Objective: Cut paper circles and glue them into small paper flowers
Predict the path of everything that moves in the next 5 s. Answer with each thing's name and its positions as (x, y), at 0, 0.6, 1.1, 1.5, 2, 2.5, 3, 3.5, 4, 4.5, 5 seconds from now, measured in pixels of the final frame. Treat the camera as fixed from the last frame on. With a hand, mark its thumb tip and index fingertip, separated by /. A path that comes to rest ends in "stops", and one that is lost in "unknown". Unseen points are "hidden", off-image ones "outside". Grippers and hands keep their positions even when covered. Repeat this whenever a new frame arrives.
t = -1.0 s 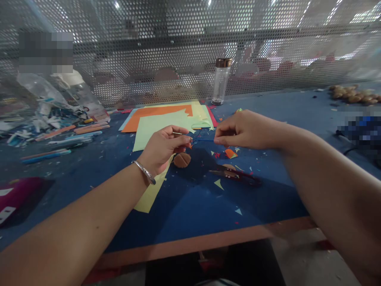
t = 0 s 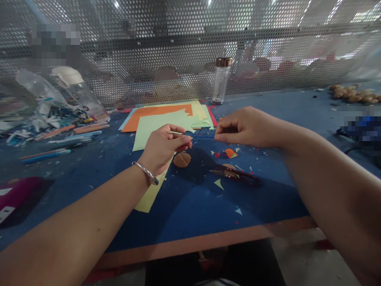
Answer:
orange and green paper flower: (230, 153) (230, 153) (230, 153) (230, 153) (230, 153) (230, 153) (232, 155) (204, 145) (199, 136) (199, 137) (202, 140)
thin curled pale paper strip: (180, 133) (186, 138) (188, 138) (187, 138) (189, 138) (197, 151) (205, 164) stops
thin blue quilling tool: (210, 140) (209, 141) (209, 140) (209, 139) (211, 138) (223, 146) (233, 150) stops
left hand: (192, 137)/(184, 132) (194, 140)/(187, 133) (197, 145)/(192, 137) (195, 143)/(192, 139) (197, 140)/(191, 137) (205, 157)/(203, 153) (201, 155)/(202, 156) (206, 137)/(202, 143) (198, 136)/(197, 135) (199, 136)/(200, 134) (205, 140)/(203, 138)
right hand: (218, 140)/(223, 143) (217, 142)/(223, 146) (216, 141)/(222, 145) (217, 141)/(223, 145) (218, 139)/(224, 143) (227, 144)/(233, 148) (229, 150)/(241, 151) (209, 144)/(219, 146) (208, 139)/(208, 140) (208, 135)/(207, 135) (211, 139)/(209, 140)

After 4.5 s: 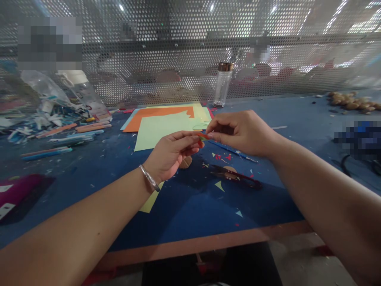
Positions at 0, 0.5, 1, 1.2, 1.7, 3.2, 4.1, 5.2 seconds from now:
orange and green paper flower: (201, 138) (204, 142) (209, 141) (206, 144) (202, 146) (206, 160) (211, 144) (209, 144)
left hand: (201, 138)/(202, 136) (207, 142)/(206, 139) (208, 147)/(207, 140) (204, 147)/(203, 142) (200, 140)/(196, 138) (205, 148)/(201, 145) (212, 151)/(200, 140) (209, 148)/(200, 144)
right hand: (210, 137)/(209, 137) (213, 141)/(211, 142) (213, 140)/(213, 141) (214, 143)/(213, 144) (212, 147)/(208, 147) (212, 160)/(212, 159) (213, 148)/(216, 144) (212, 147)/(213, 146)

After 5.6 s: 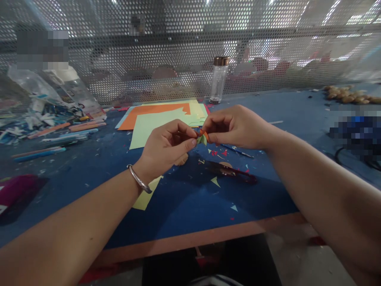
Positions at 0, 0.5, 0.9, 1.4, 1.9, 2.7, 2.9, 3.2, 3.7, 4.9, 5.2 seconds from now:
orange and green paper flower: (203, 137) (201, 140) (201, 140) (201, 139) (199, 140) (199, 144) (197, 142) (196, 145) (200, 145) (192, 140) (194, 140)
left hand: (198, 143)/(193, 139) (195, 149)/(194, 145) (190, 147)/(191, 145) (199, 149)/(194, 143) (196, 147)/(195, 144) (192, 151)/(194, 150) (192, 148)/(194, 149) (190, 150)/(193, 152) (189, 154)/(195, 153) (187, 144)/(188, 148) (189, 144)/(189, 147)
right hand: (206, 140)/(206, 140) (208, 142)/(206, 142) (208, 142)/(205, 143) (208, 141)/(206, 142) (206, 143)/(206, 143) (207, 145)/(202, 146) (205, 144)/(202, 147) (204, 146)/(203, 150) (208, 148)/(207, 150) (233, 123)/(235, 125) (240, 133)/(251, 128)

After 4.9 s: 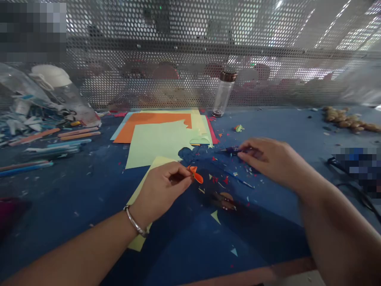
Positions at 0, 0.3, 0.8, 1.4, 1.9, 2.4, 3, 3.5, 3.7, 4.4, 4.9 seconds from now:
orange and green paper flower: (196, 174) (197, 175) (195, 173) (200, 177) (200, 178) (200, 178) (200, 178) (186, 158) (182, 158) (186, 160) (190, 163)
blue hot glue gun: (244, 151) (248, 154) (241, 152) (234, 155) (234, 156) (235, 156) (235, 156) (238, 152) (246, 151) (247, 159) (247, 159)
left hand: (190, 179)/(190, 183) (192, 178)/(192, 182) (187, 178)/(191, 182) (191, 179)/(196, 184) (191, 180)/(196, 185) (191, 180)/(197, 186) (191, 180)/(196, 186) (181, 165)/(183, 165) (180, 163)/(180, 162) (183, 168)/(183, 166) (186, 169)/(186, 168)
right hand: (239, 156)/(239, 155) (243, 161)/(254, 155) (245, 159)/(252, 154) (244, 166)/(247, 159) (245, 165)/(249, 161) (246, 165)/(250, 163) (246, 165)/(252, 164) (249, 161)/(256, 159) (252, 159)/(260, 157) (210, 188)/(210, 187) (209, 190)/(208, 194)

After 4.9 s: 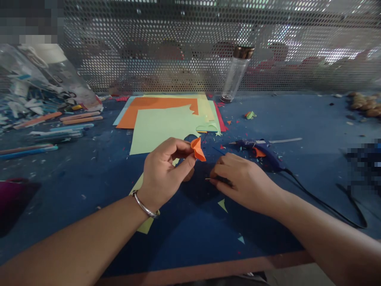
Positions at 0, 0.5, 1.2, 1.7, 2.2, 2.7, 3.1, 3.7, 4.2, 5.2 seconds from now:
orange and green paper flower: (198, 149) (198, 150) (212, 167) (215, 170) (214, 170) (211, 168) (215, 174) (215, 176) (215, 171) (213, 153)
thin curled pale paper strip: (208, 180) (209, 180) (218, 167) (217, 169) (216, 171) (215, 166) (219, 166) (219, 172) (219, 171) (217, 147)
left hand: (193, 156)/(194, 155) (194, 157)/(193, 156) (203, 170)/(210, 174) (206, 173)/(208, 179) (205, 173)/(208, 178) (205, 171)/(207, 175) (209, 176)/(208, 180) (207, 179)/(210, 182) (208, 174)/(211, 178) (203, 168)/(212, 161)
right hand: (216, 178)/(216, 182) (218, 176)/(213, 180) (228, 164)/(222, 171) (226, 168)/(222, 176) (225, 170)/(221, 176) (227, 169)/(221, 166) (227, 169)/(220, 162) (226, 172)/(219, 174) (226, 171)/(221, 175) (249, 193)/(240, 193)

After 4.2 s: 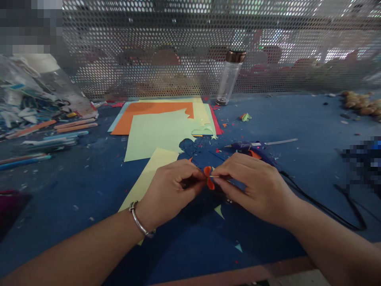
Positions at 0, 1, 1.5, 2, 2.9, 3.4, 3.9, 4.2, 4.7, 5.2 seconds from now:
orange and green paper flower: (209, 177) (206, 159) (209, 151) (217, 161) (215, 175) (213, 183) (209, 183) stops
thin curled pale paper strip: (214, 176) (210, 153) (209, 143) (220, 154) hidden hidden hidden hidden hidden hidden
left hand: (202, 180)/(206, 185) (197, 174)/(206, 167) (199, 171)/(208, 158) (204, 179)/(216, 169) (210, 182)/(205, 173) (216, 193)/(213, 176) (208, 187)/(210, 160) (204, 189)/(213, 168) (210, 190)/(213, 166) (207, 191)/(215, 166)
right hand: (220, 177)/(215, 182) (241, 201)/(230, 204) unknown

